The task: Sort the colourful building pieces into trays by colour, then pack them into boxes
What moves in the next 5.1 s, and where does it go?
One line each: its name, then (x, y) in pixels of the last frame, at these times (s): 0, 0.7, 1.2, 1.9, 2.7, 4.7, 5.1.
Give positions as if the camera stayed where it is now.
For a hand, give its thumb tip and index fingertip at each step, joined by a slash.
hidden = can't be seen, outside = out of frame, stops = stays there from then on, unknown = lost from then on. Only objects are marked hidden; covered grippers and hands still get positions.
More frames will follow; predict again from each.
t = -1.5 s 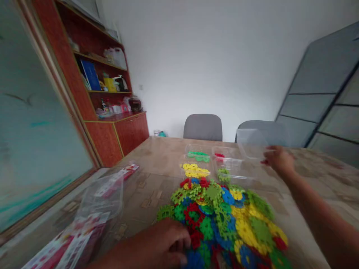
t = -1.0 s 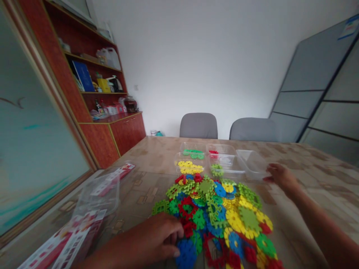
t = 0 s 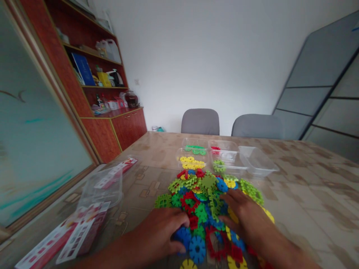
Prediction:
blue snowflake discs: (183, 238) (193, 254) (191, 240) (193, 241) (193, 239) (258, 165) (258, 165)
green snowflake disc: hidden hidden (240, 241) (231, 235) (222, 230) (221, 241) (221, 241)
left hand: (184, 256)/(189, 233) outside/(195, 250) (186, 247)/(188, 239) (188, 248)/(187, 240) (189, 244)/(189, 237) (195, 239)/(195, 238) (184, 247)/(191, 245)
right hand: (223, 215)/(219, 205) (217, 215)/(217, 205) (247, 233)/(238, 234) unknown

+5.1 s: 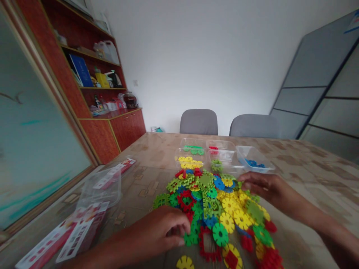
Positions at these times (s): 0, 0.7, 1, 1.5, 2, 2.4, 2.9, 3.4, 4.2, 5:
green snowflake disc: (220, 235) (220, 235) (220, 235) (214, 243) (214, 243) (211, 248) (209, 230) (210, 226) (213, 233) (212, 224)
bunch of green snowflake discs: hidden hidden hidden (181, 216) (180, 210) (185, 217) (182, 216) (179, 215) (179, 218) (179, 239)
left hand: (181, 243)/(189, 241) (188, 242)/(193, 223) (189, 248)/(189, 227) (186, 219)/(183, 220) (181, 212)/(185, 207) outside/(189, 265) (182, 250)/(188, 233) (177, 217)/(180, 217) (177, 220)/(178, 217) (176, 248)/(186, 244)
right hand: (245, 184)/(239, 185) (211, 225)/(202, 224) (213, 228)/(206, 225) (212, 228)/(208, 224) (214, 225)/(207, 219) (211, 258)/(204, 252) (214, 243)/(205, 234) (224, 228)/(219, 232) (219, 235)/(212, 228) (220, 227)/(208, 230)

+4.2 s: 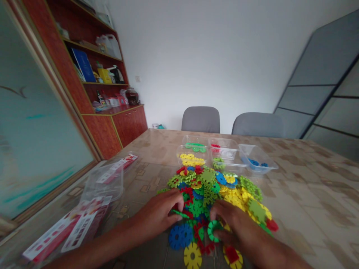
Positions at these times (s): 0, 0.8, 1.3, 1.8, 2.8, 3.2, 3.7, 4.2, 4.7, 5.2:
green snowflake disc: (215, 231) (214, 222) (216, 223) (218, 224) (223, 235) (224, 241) (233, 244) (219, 244) (207, 234) (201, 224)
bunch of green snowflake discs: (181, 214) (180, 235) (185, 236) (186, 236) (192, 242) (191, 240) (189, 244) (186, 247) (196, 236) (197, 223)
left hand: (179, 216)/(179, 213) (177, 244)/(188, 240) (182, 250)/(201, 223) (185, 253)/(195, 230) (191, 261)/(196, 237) (191, 256)/(201, 232) (184, 250)/(189, 243) (180, 268)/(186, 240) (197, 251)/(192, 232) (200, 233)/(194, 226)
right hand: (220, 232)/(213, 225) (221, 224)/(209, 227) (220, 230)/(204, 232) (222, 229)/(214, 224) (226, 236)/(217, 237) (226, 243)/(214, 245) (230, 240)/(220, 247) (222, 244)/(211, 245) (210, 236)/(206, 230) (206, 228)/(202, 224)

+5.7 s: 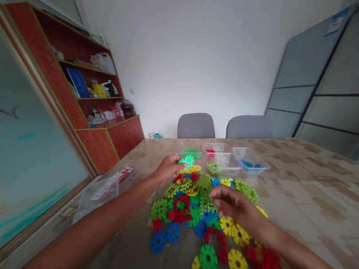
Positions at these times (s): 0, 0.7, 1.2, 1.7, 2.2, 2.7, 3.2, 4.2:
bunch of green snowflake discs: (187, 161) (191, 154) stops
lime green gear piece: (204, 183) (204, 183) (204, 183) (204, 183) (203, 185) (212, 182) (205, 196) (205, 198)
lime green gear piece: hidden hidden hidden (185, 199) (185, 194) (185, 190) (190, 202) (190, 207)
left hand: (189, 162)/(186, 165) (191, 172)/(192, 171) (188, 207)/(192, 186) (188, 202)/(193, 193) (185, 207)/(189, 186) (182, 187)/(186, 179) (191, 204)/(194, 189) (187, 223)/(193, 191)
right hand: (213, 200)/(212, 201) (234, 187)/(231, 189) (230, 200)/(221, 190) (220, 201)/(215, 202) (204, 195)/(199, 181) (219, 179)/(212, 175) (208, 198)/(205, 188) (215, 205)/(203, 194)

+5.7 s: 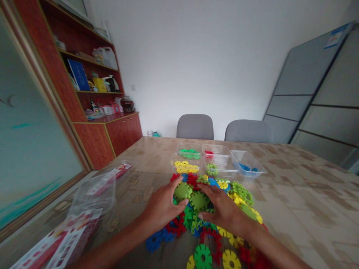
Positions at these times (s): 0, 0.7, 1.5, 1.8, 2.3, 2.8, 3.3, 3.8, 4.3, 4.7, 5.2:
lime green gear piece: (199, 201) (198, 197) (212, 178) (223, 159) (223, 169) stops
lime green gear piece: (182, 193) (196, 198) (211, 180) (222, 160) (218, 169) stops
left hand: (184, 200)/(183, 178) (199, 204)/(195, 181) (184, 199)/(190, 187) (184, 200)/(191, 188) (183, 200)/(190, 194) (183, 198)/(191, 194) (168, 193)/(174, 183) (170, 213)/(179, 195) (186, 213)/(192, 207) (198, 225)/(203, 226) (220, 210)/(224, 205)
right hand: (203, 216)/(197, 186) (204, 221)/(201, 182) (210, 185)/(212, 166) (221, 161)/(226, 154) (219, 160)/(222, 157) (218, 166)/(218, 161) (226, 187)/(223, 193) (224, 218)/(216, 221) (220, 212)/(212, 205) (237, 218)/(234, 224) (250, 232)/(239, 228)

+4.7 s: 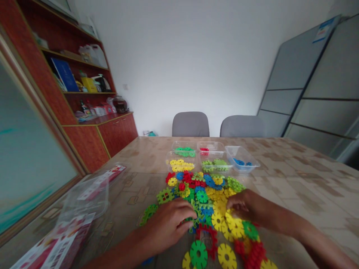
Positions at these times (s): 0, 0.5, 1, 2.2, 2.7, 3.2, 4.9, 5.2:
bunch of yellow snowflake discs: (219, 217) (219, 213) (220, 209) (221, 220) (206, 225) hidden (180, 158) (183, 164)
bunch of yellow snowflake discs: (234, 223) (236, 227) (237, 213) hidden (228, 229) (227, 259) (191, 156) (188, 164)
left hand: (193, 222)/(198, 223) (215, 205)/(218, 200) (222, 217)/(219, 203) (221, 230)/(217, 215) (204, 231)/(203, 222) unknown
right hand: (231, 212)/(229, 218) (244, 225)/(234, 222) (239, 210)/(237, 211) (241, 232)/(233, 222) (237, 235)/(225, 225) outside/(221, 251) (193, 153)/(191, 156) (201, 172)/(201, 171)

